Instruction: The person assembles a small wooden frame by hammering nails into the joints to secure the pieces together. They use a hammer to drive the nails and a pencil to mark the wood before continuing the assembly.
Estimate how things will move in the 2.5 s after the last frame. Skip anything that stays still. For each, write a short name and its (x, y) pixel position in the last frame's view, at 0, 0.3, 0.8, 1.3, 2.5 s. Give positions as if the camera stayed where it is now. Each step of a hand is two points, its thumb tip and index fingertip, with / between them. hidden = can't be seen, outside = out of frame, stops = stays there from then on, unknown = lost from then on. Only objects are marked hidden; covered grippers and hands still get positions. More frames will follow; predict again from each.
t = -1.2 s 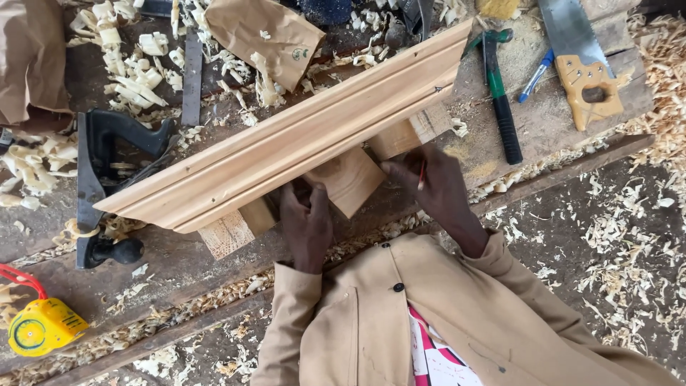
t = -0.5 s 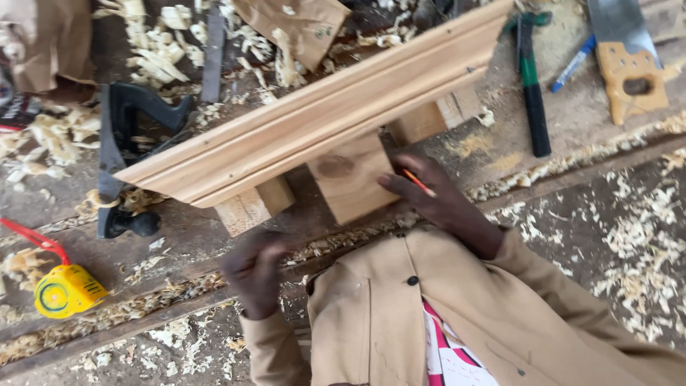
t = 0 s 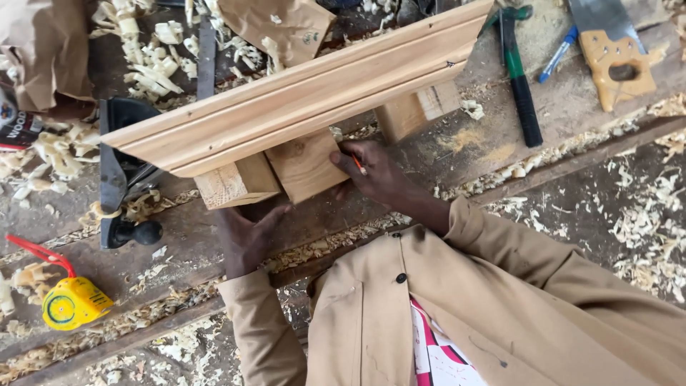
wooden frame with moulded board and legs: (305, 99) (309, 103) (308, 101) (298, 101) (351, 151)
square wooden block: (307, 164) (308, 165) (308, 162) (305, 158) (495, 82)
red pencil: (358, 164) (363, 166) (363, 165) (366, 163) (545, 136)
left hand: (288, 220)/(256, 199) (287, 209)/(255, 193) (281, 208)/(250, 200) (285, 211)/(258, 206) (216, 249)/(193, 240)
right hand: (330, 159)/(334, 175) (337, 158)/(333, 173) (336, 156)/(325, 149) (330, 154)/(317, 137) (521, 113)/(514, 84)

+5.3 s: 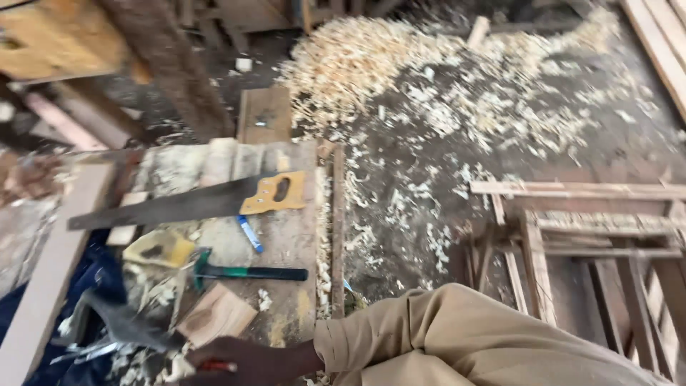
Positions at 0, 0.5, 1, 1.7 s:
wooden frame with moulded board and legs: hidden (221, 382) outside outside
red pencil: (218, 366) (261, 365) (259, 350) (269, 330)
right hand: (188, 377)/(219, 375) outside/(219, 370) (229, 359)/(223, 363) (268, 346)/(265, 329)

